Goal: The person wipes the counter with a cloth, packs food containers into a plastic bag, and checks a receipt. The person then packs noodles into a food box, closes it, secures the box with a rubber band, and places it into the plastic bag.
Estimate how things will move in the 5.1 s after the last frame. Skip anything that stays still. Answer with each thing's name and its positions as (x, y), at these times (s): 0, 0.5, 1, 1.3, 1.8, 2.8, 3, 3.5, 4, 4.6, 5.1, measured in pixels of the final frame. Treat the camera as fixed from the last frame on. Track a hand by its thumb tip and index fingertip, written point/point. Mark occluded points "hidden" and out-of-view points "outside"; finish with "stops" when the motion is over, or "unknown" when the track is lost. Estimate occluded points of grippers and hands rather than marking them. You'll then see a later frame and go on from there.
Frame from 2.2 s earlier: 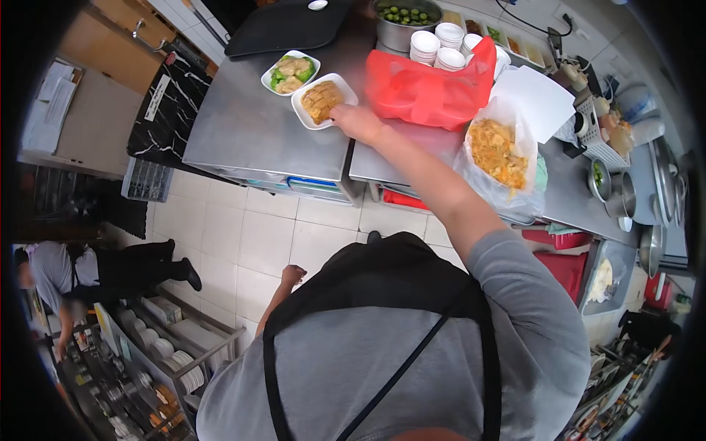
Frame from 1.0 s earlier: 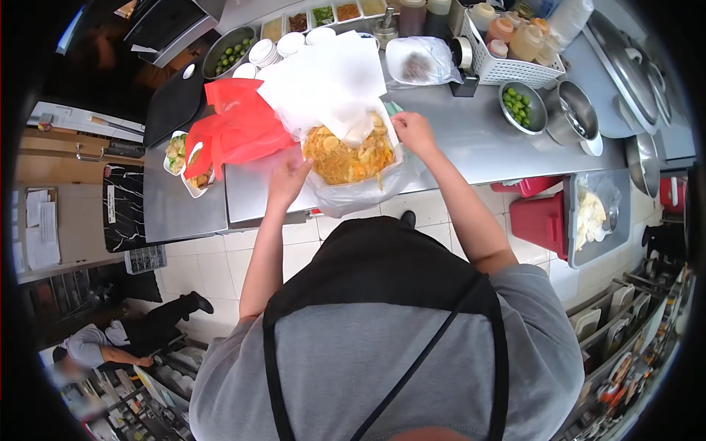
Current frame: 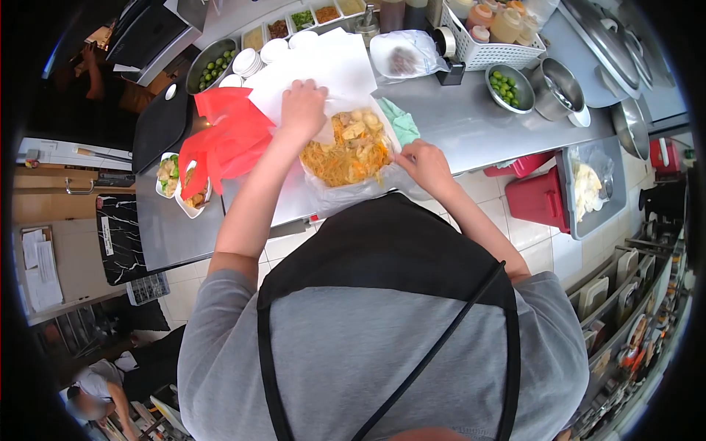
clear plastic liner sheet: (350, 151) (352, 153) (349, 152) (352, 152) (347, 152) (344, 135) (343, 136) (340, 140) (353, 155) (353, 164) (350, 148)
left hand: (317, 106)/(322, 102) (340, 93)/(341, 95) (328, 91)/(325, 90) (350, 76)/(349, 76) (345, 92)/(342, 72) (272, 106)/(268, 109) (272, 111)/(271, 114) (284, 131)/(280, 125) (295, 191)/(292, 184) (303, 205)/(297, 193) (292, 161)/(276, 145)
right hand: (399, 160)/(404, 161) (401, 152)/(399, 149) (400, 152)/(402, 151) (404, 153)/(405, 152) (380, 117)/(390, 110) (392, 83)/(393, 75) (395, 82)/(395, 75) (371, 76)/(364, 66) (424, 130)/(423, 125) (422, 158)/(417, 145) (400, 108)/(408, 98)

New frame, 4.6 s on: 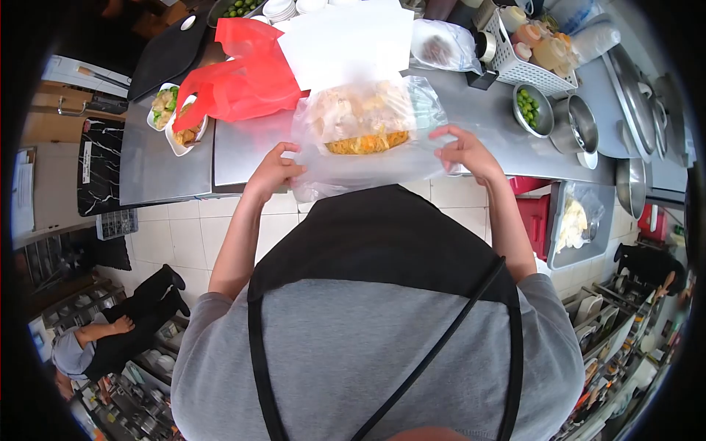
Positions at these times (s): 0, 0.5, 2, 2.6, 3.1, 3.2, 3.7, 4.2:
clear plastic liner sheet: (368, 136) (368, 119) (356, 119) (355, 120) (363, 125) stops
green cleaning cloth: (422, 111) (422, 111) hidden hidden (432, 118) (444, 91) (376, 35) (458, 99)
left hand: (303, 166)/(298, 151) (303, 116)/(290, 96) (286, 110)/(282, 102) (287, 124)/(286, 114) (288, 82)/(280, 68) (298, 46)/(290, 29) (326, 22)/(339, 11) (326, 22)/(330, 9)
right hand: (440, 150)/(437, 135) (428, 94)/(439, 87) (389, 134)/(392, 132) (415, 107)/(409, 93) (441, 109)/(444, 102) (452, 87)/(455, 78) (368, 66)/(358, 63) (460, 104)/(454, 98)

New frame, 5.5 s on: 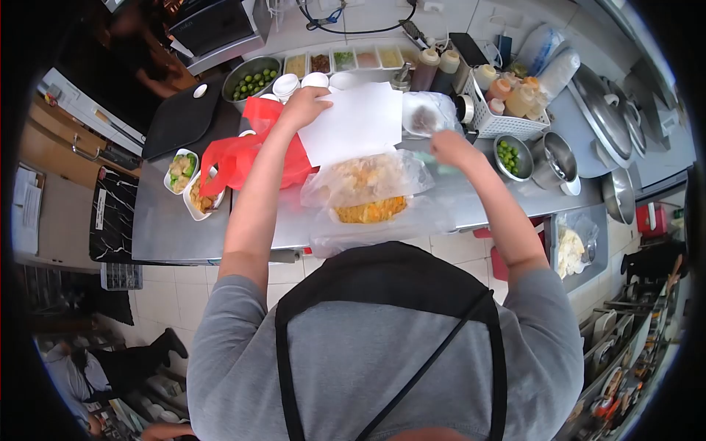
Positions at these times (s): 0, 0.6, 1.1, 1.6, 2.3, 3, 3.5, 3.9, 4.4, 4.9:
green cleaning cloth: (439, 162) (352, 139) (431, 165) (451, 201) stops
left hand: (330, 105)/(328, 96) (333, 104)/(332, 98) (330, 101)/(328, 95) (341, 99)/(336, 104) (343, 123)/(339, 116) (283, 163)/(274, 148) (256, 192)/(267, 168) (295, 183)/(278, 163) (319, 221)/(310, 204) (294, 147)/(298, 137)
right hand: (439, 156)/(434, 154) (362, 154)/(357, 152) (439, 158)/(436, 158) (382, 102)/(376, 83) (379, 116)/(380, 103) (381, 114)/(380, 97) (393, 116)/(387, 102) (418, 138)/(425, 113) (435, 185)/(437, 167) (316, 129)/(299, 114)

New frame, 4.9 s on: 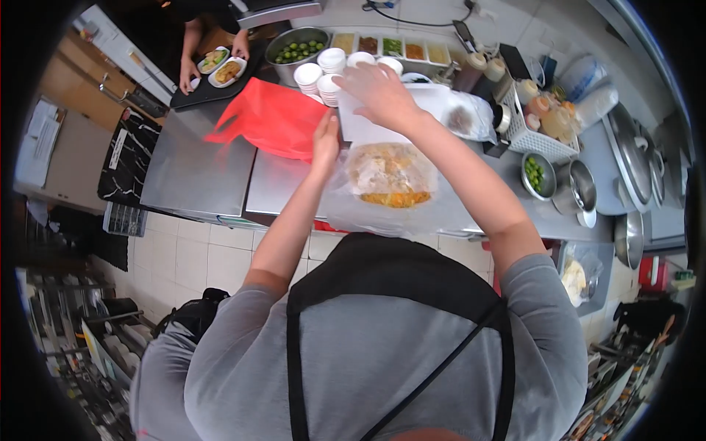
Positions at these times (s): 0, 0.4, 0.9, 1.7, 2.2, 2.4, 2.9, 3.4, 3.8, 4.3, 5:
left hand: (333, 116)/(338, 108) (344, 113)/(354, 115) (356, 115)/(360, 120) (393, 72)/(394, 75) (416, 87)/(416, 79) (417, 89)/(420, 80) (430, 98)/(430, 87) (349, 153)/(341, 136) (330, 180)/(327, 164) (393, 176)/(401, 157) (374, 154)/(381, 149)
right hand: (361, 102)/(348, 84) (352, 98)/(346, 100) (355, 95)/(352, 93) (431, 113)/(441, 101) (432, 104)/(433, 98) (429, 100)/(429, 101) (425, 122)/(430, 124) (441, 155)/(451, 137) (450, 184)/(451, 176) (475, 200)/(458, 200) (421, 143)/(402, 143)

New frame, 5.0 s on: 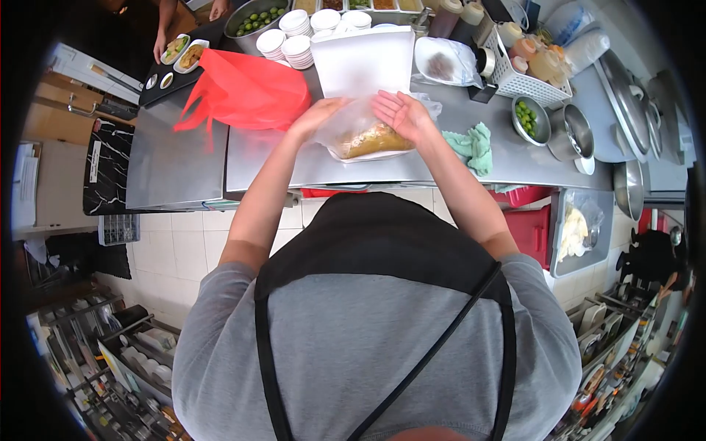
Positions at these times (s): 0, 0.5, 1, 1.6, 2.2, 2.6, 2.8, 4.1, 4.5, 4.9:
clear plastic liner sheet: (370, 127) (373, 125) (374, 126) (375, 126) (379, 124) (379, 124) (379, 124) (393, 122) (385, 131) (380, 131)
left hand: (348, 109)/(356, 104) (319, 123)/(315, 124) (316, 119)/(312, 124) (320, 150)/(316, 156) (333, 137)/(332, 136) (333, 134)/(333, 130) (332, 143)/(330, 133) (405, 118)/(426, 99) (386, 118)/(394, 118) (379, 121)/(390, 119)
right hand: (399, 92)/(378, 95) (380, 93)/(368, 90) (363, 107)/(360, 108) (369, 108)/(365, 108) (333, 112)/(331, 111) (338, 129)/(333, 129) (339, 129)/(336, 130) (455, 113)/(455, 106) (435, 141)/(436, 136) (424, 126)/(426, 125)

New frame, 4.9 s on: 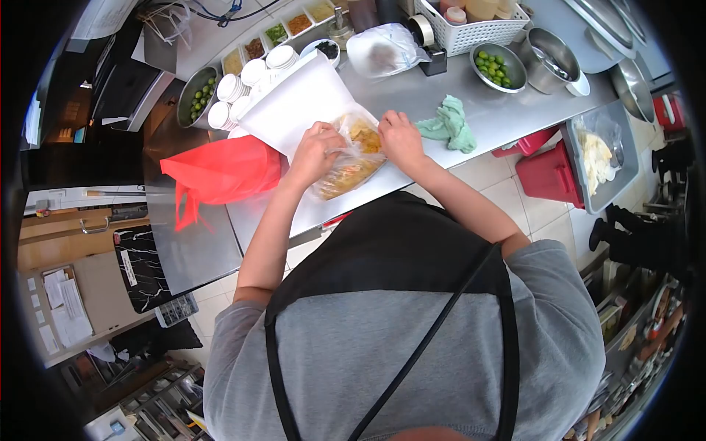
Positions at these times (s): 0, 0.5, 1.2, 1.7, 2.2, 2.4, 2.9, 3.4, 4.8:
green cleaning cloth: (449, 125) (449, 125) (449, 125) (449, 125) (449, 125) (446, 125) (362, 116) (408, 121) (425, 177)
left hand: (334, 154)/(342, 148) (351, 139)/(360, 130) (359, 130)/(366, 118) (365, 138)/(371, 132) (370, 143)/(372, 133) (374, 151)/(376, 147) (369, 154)/(366, 153) (371, 151)/(376, 147) (289, 186)/(289, 182)
right hand: (383, 133)/(384, 131) (369, 139)/(369, 129) (353, 158)/(368, 128) (382, 157)/(384, 143) (380, 135)/(378, 127) (419, 120)/(419, 114) (367, 115)/(363, 111) (400, 111)/(396, 101) (439, 172)/(424, 175)

